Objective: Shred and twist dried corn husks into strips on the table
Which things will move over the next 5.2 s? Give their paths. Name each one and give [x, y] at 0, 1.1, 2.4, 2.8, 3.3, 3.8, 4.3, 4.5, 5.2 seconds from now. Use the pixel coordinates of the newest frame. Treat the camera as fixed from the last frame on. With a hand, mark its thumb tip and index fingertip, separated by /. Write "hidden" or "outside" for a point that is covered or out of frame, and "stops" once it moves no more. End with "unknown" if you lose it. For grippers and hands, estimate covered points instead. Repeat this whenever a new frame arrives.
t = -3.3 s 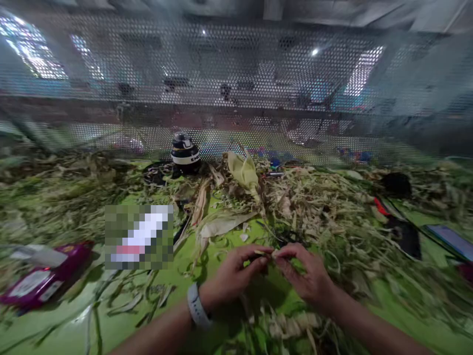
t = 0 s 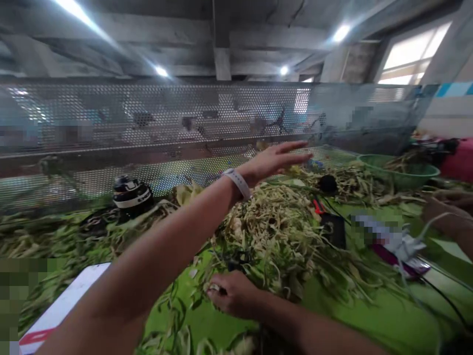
small twisted husk piece: [215, 288] [221, 259] [216, 266] [215, 266] [215, 269] [210, 262] [199, 259] [199, 261] [202, 261]
yellow-green corn husk bunch: hidden [282, 203] [278, 201] [144, 226] hidden hidden hidden hidden hidden
left hand: [307, 157]/[312, 144] [204, 265]/[210, 255] [211, 273]/[213, 277] [212, 272]/[212, 277] [216, 276]/[217, 276] [203, 265]/[210, 264] [195, 258]/[202, 257] [199, 261]/[200, 260] [202, 267]/[209, 262]
right hand: [209, 295]/[211, 300] [224, 261]/[226, 273] [264, 196]/[263, 194] [198, 206]/[193, 205] unknown

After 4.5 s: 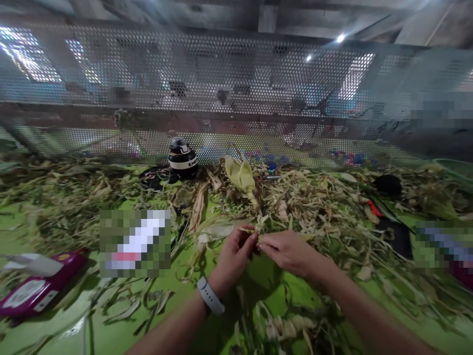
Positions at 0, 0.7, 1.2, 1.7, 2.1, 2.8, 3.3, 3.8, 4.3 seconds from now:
broad pale corn husk leaf: [220, 229] [220, 229] [220, 229] [220, 229] [220, 229] [224, 206] [222, 201] [242, 208] [243, 223]
left hand: [261, 235]/[256, 233] [263, 241]/[264, 237] [235, 219]/[239, 218] [232, 217]/[235, 218] [210, 207]/[215, 205] [221, 213]/[215, 216] [222, 207]/[220, 207] [240, 221]/[235, 218] [243, 222]/[239, 219]
right hand: [259, 248]/[265, 259] [263, 227]/[277, 242] [304, 198]/[303, 213] [307, 222]/[303, 221] [308, 219]/[301, 225] [301, 207]/[298, 207] [292, 212]/[294, 220] [246, 223]/[246, 224] [257, 216]/[254, 220]

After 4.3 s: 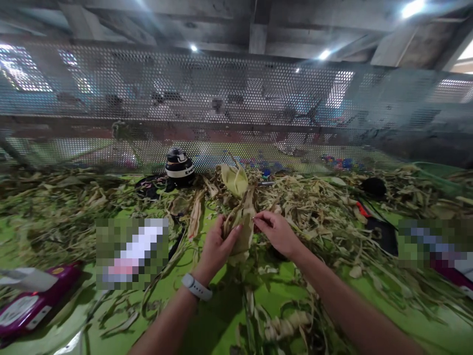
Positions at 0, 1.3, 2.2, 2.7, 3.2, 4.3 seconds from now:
broad pale corn husk leaf: [241, 227] [208, 212] [240, 230] [231, 218] hidden hidden
flat corn husk strip: hidden hidden hidden [249, 219] [294, 203] [253, 220]
left hand: [240, 226]/[237, 224] [211, 212]/[211, 211] [234, 226]/[238, 233] unknown
right hand: [254, 220]/[251, 224] [314, 191]/[309, 193] [247, 222]/[245, 226] [264, 210]/[263, 213] [300, 191]/[302, 190] [275, 223]/[277, 225]

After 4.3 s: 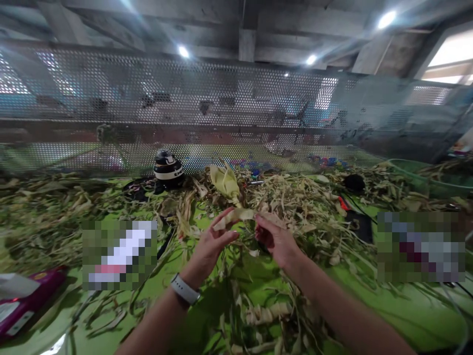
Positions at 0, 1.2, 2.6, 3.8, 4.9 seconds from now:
flat corn husk strip: [238, 215] [223, 220] [242, 231] [245, 241] [228, 219]
black scissors: hidden [275, 239] [275, 219] [290, 204] [280, 222]
left hand: [231, 226]/[227, 208] [222, 217]/[223, 222] [240, 232]/[241, 228] [245, 236]/[242, 248] [226, 223]/[220, 234]
right hand: [258, 217]/[260, 219] [288, 243]/[283, 240] [261, 236]/[266, 225] [285, 209]/[289, 206] [280, 227]/[279, 231]

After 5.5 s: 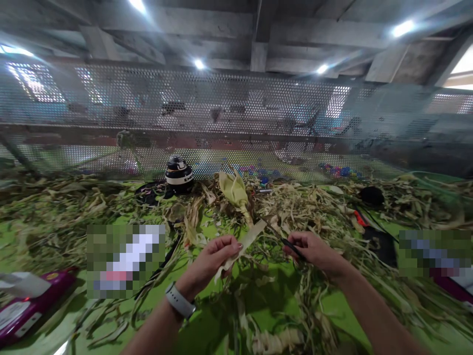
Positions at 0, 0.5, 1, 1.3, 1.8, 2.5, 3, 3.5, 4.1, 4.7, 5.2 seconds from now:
flat corn husk strip: [244, 243] [224, 227] [218, 224] [220, 236] [220, 241] [249, 247] [227, 228] [233, 240] [231, 243] [228, 242] [239, 245]
black scissors: [288, 245] [285, 248] [272, 276] [277, 258] [270, 280] [269, 246] [273, 251] [266, 256] [265, 259] [270, 254] [283, 240]
left hand: [243, 244]/[236, 256] [232, 233]/[224, 232] [228, 230]/[226, 233] [231, 231]/[227, 231] [221, 227]/[224, 225] [252, 245]/[254, 241] [232, 231]/[232, 234] [240, 240]/[241, 241] [242, 242]/[245, 245] [241, 240]/[242, 240] [250, 247]/[251, 247]
right hand: [281, 250]/[291, 252] [275, 254]/[282, 257] [271, 294]/[275, 288] [269, 272]/[277, 271] [270, 293]/[277, 286] [261, 261]/[265, 251] [263, 255]/[270, 259] [259, 269]/[269, 267] [258, 271]/[264, 267] [262, 257]/[272, 260] [286, 245]/[291, 247]

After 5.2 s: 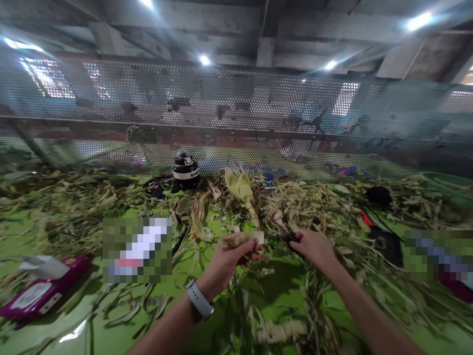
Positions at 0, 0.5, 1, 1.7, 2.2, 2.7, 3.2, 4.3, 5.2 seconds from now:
flat corn husk strip: [245, 239] [250, 244] [258, 246] [263, 237] [262, 238] [262, 239] [262, 235] [268, 246] [267, 249]
left hand: [257, 240]/[257, 241] [263, 252]/[261, 263] [264, 249]/[258, 254] [269, 253]/[264, 244] [268, 254]/[265, 248] [269, 251]/[265, 258] [268, 251]/[261, 257] [268, 260]/[264, 257] [263, 256]/[259, 252]
right hand: [291, 242]/[296, 243] [274, 267]/[262, 266] [272, 259]/[266, 260] [270, 252]/[273, 249] [270, 250]/[275, 251] [269, 253]/[276, 270] [270, 252]/[273, 268] [269, 257]/[266, 264] [273, 254]/[275, 258]

